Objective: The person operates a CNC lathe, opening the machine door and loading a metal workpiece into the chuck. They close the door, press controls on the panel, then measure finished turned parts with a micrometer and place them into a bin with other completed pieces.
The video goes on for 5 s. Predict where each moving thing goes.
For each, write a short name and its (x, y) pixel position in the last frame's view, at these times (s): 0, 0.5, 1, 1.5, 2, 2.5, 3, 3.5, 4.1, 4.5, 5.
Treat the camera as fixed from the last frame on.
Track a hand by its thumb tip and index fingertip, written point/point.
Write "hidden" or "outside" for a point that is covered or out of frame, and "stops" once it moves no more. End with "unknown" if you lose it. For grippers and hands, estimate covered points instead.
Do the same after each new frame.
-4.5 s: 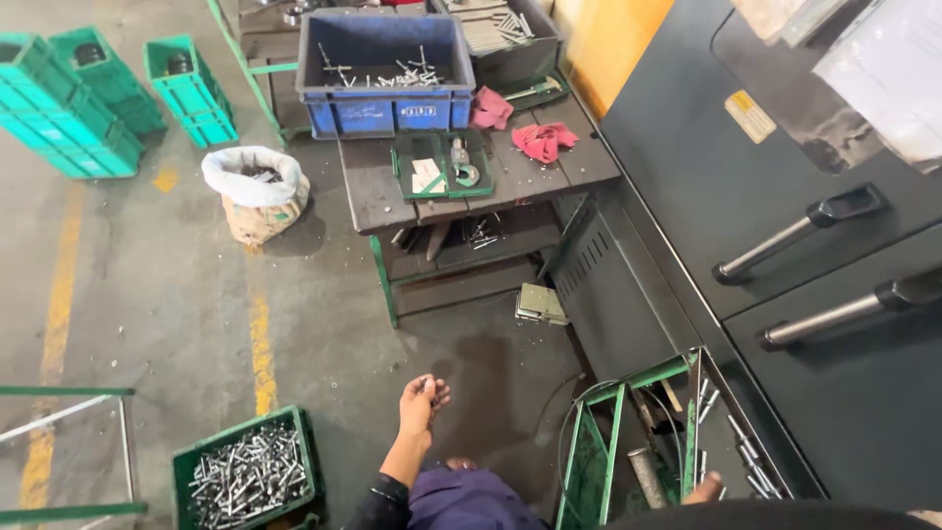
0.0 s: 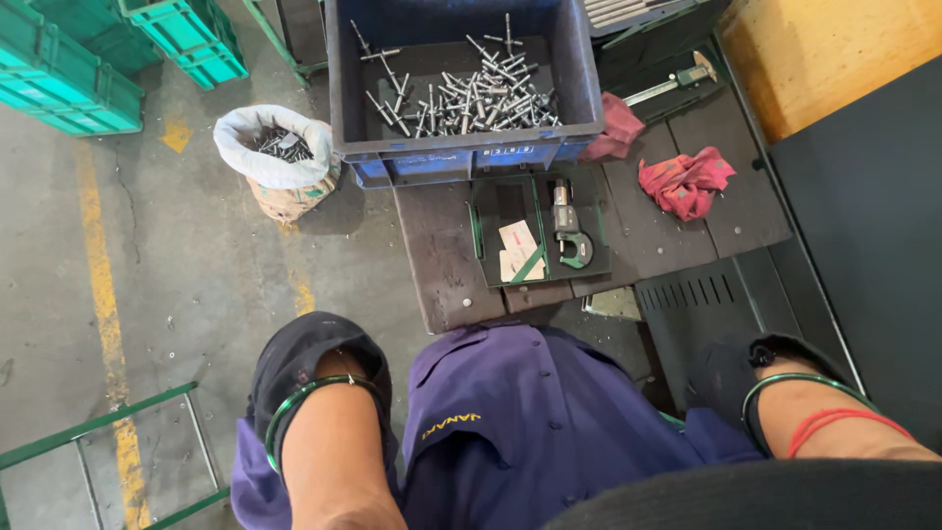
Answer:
digital micrometer: (568, 228) (568, 228) (568, 228) (560, 217) (594, 229) (570, 225) (558, 234) (558, 234) hidden hidden hidden
small dark turned metal pin: hidden hidden (486, 282) (499, 282) (523, 249) (509, 247) (564, 400) outside outside outside outside

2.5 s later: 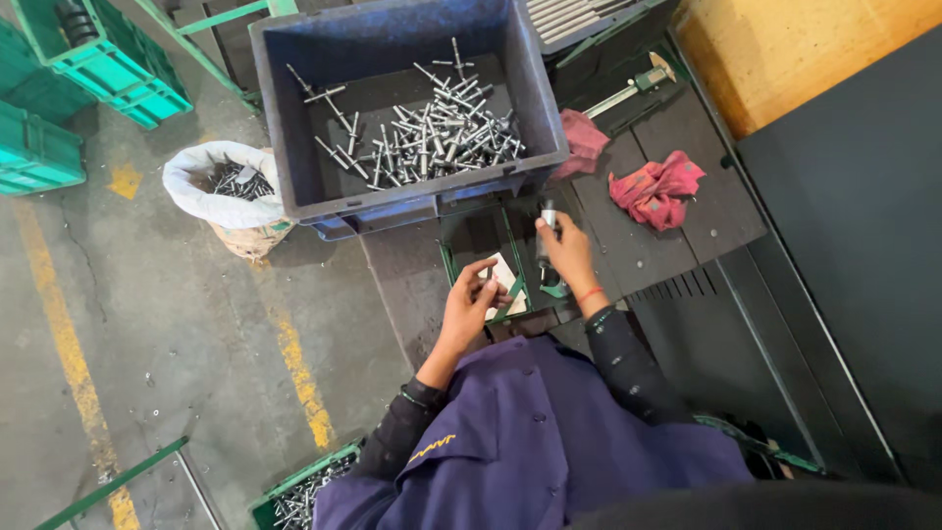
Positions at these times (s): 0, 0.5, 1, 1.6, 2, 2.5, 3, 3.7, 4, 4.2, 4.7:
small dark turned metal pin: (489, 275) (563, 431) outside outside outside outside outside outside outside outside outside
left hand: (493, 283)/(493, 262) (660, 317)/(687, 281) outside outside outside outside outside outside outside outside outside
right hand: (541, 221)/(548, 216) (652, 293)/(665, 278) outside outside outside outside outside outside outside outside outside

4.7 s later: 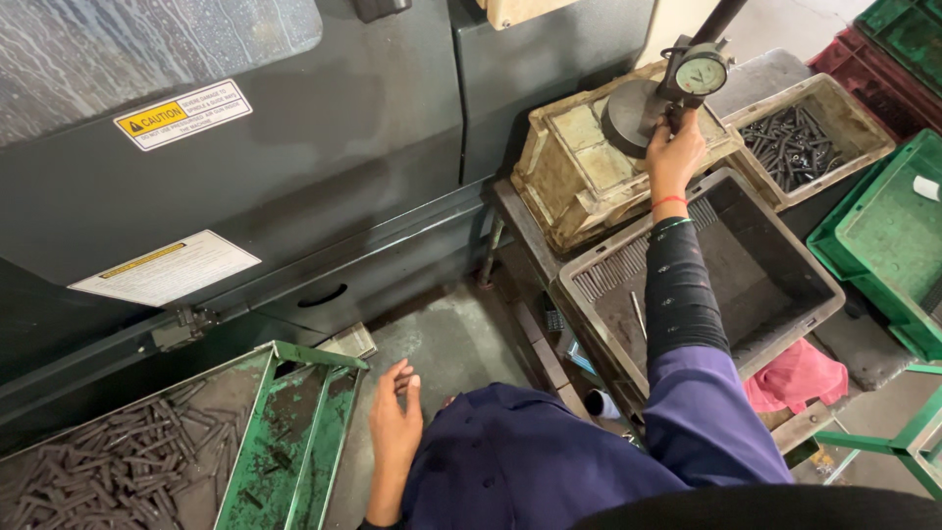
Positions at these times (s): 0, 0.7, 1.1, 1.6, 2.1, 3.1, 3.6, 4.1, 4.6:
small dark turned metal pin: (676, 118) (536, 335) (532, 350) (562, 326) (580, 319) (575, 329) (580, 331) stops
long steel gauge pin: (639, 312) (639, 312) (639, 312) (656, 293) (649, 292) (676, 295) stops
short steel gauge pin: (651, 330) (651, 330) (651, 330) (651, 330) (651, 330) (651, 330) (640, 320) (628, 309) (602, 328)
left hand: (414, 379)/(405, 363) (520, 316)/(538, 313) (545, 351)/(545, 338) (568, 330)/(571, 314) (582, 327)/(588, 307) (582, 333)/(584, 320) stops
right hand: (665, 122)/(675, 109) (564, 324)/(564, 305) (636, 313)/(638, 310) (657, 292)/(670, 277) (641, 294)/(659, 270) (652, 318)/(654, 314) (640, 333)/(642, 335) (629, 316)/(631, 298) (611, 332)/(612, 318)

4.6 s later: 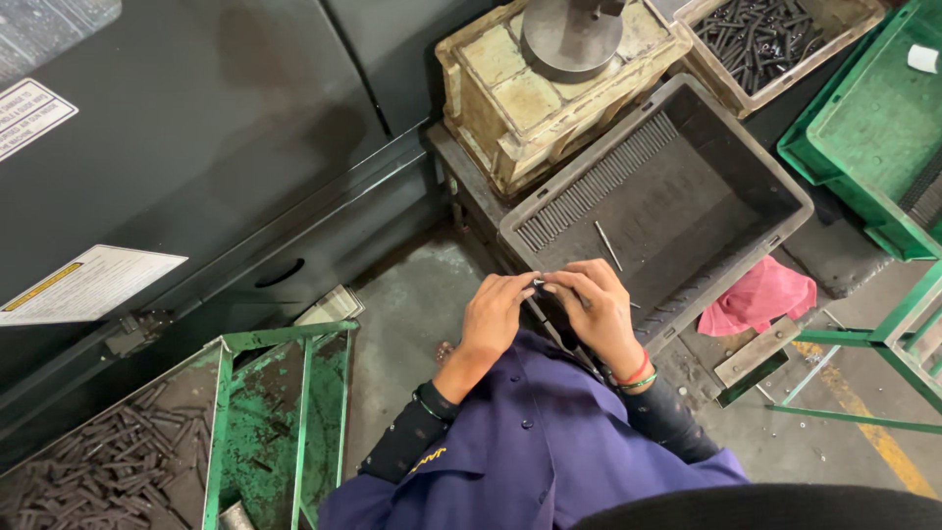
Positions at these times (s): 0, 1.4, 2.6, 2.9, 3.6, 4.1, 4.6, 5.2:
small dark turned metal pin: (530, 283) (506, 264) (514, 275) (506, 261) (531, 279) (526, 277) (590, 189) (604, 46)
short steel gauge pin: (543, 284) (527, 277) (524, 285) (540, 282) (543, 284) (563, 278) (588, 272) (588, 272)
left hand: (527, 291)/(533, 274) (505, 257)/(514, 257) (498, 261)/(514, 263) (492, 254)/(508, 254) (528, 282)/(534, 264) (540, 277)/(542, 257) (511, 274)/(504, 249) (444, 309)/(443, 296)
right hand: (553, 288)/(551, 274) (534, 283)/(535, 271) (530, 286)/(533, 280) (554, 283)/(560, 283) (556, 283)/(559, 275) (573, 280)/(574, 260) (570, 184)/(577, 173) (587, 44)/(596, 34)

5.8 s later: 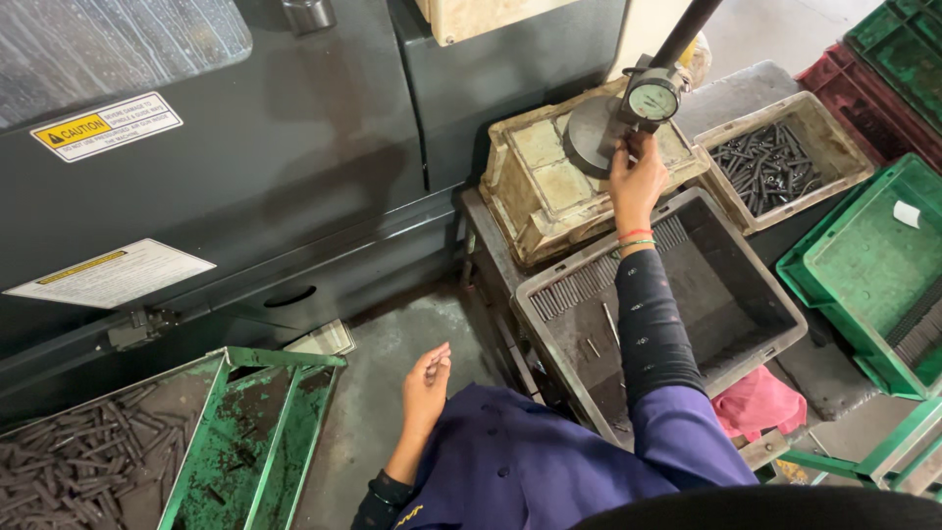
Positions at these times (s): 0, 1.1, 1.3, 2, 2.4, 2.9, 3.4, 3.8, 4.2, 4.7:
small dark turned metal pin: (634, 146) (712, 237) (695, 272) hidden hidden hidden hidden hidden hidden hidden
left hand: (445, 359)/(446, 345) (436, 373)/(436, 357) (444, 370)/(444, 355) (446, 377)/(446, 363) (446, 380)/(445, 366) (442, 369)/(441, 358) (430, 390)/(426, 378) (383, 291)/(384, 278) (332, 36)/outside outside
right hand: (621, 145)/(632, 137) (698, 230)/(709, 225) (686, 268)/(698, 262) (574, 296)/(579, 289) (571, 292)/(572, 287) (553, 306)/(558, 297) (511, 324)/(507, 301) (507, 306)/(510, 280) (512, 299)/(529, 273) (516, 297)/(535, 277)

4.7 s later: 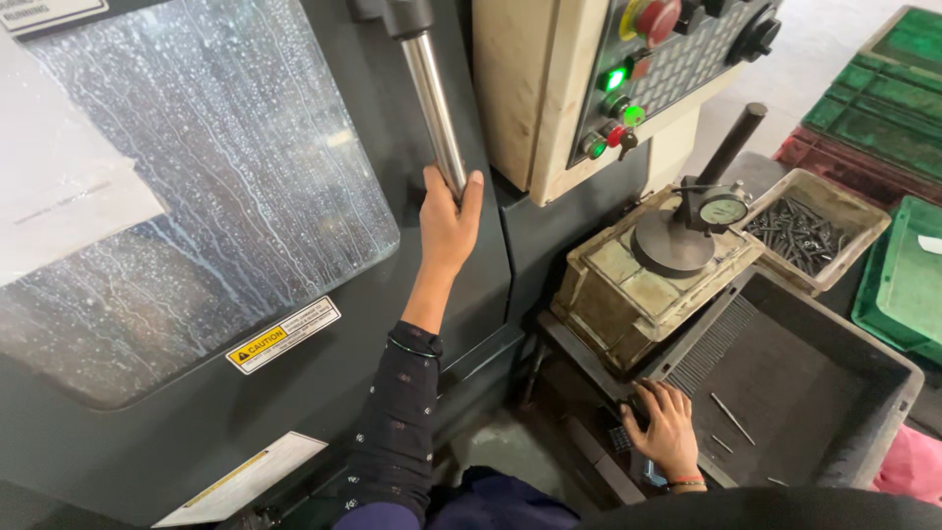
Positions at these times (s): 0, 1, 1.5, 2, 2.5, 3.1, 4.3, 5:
grey sliding lathe door with window: (243, 258) (243, 258) (243, 258) (243, 258) (243, 258) (243, 258) (23, 399) outside
left hand: (477, 174)/(455, 168) (482, 179)/(459, 165) (497, 180)/(468, 156) (497, 181)/(468, 160) (493, 179)/(468, 165) (497, 147)/(485, 164) (52, 381)/(32, 407) outside
right hand: (624, 406)/(637, 382) (630, 405)/(640, 384) (634, 400)/(643, 382) (633, 400)/(642, 382) (633, 401)/(641, 383) (632, 404)/(641, 384) (358, 206)/(353, 199) (252, 154)/(248, 150)

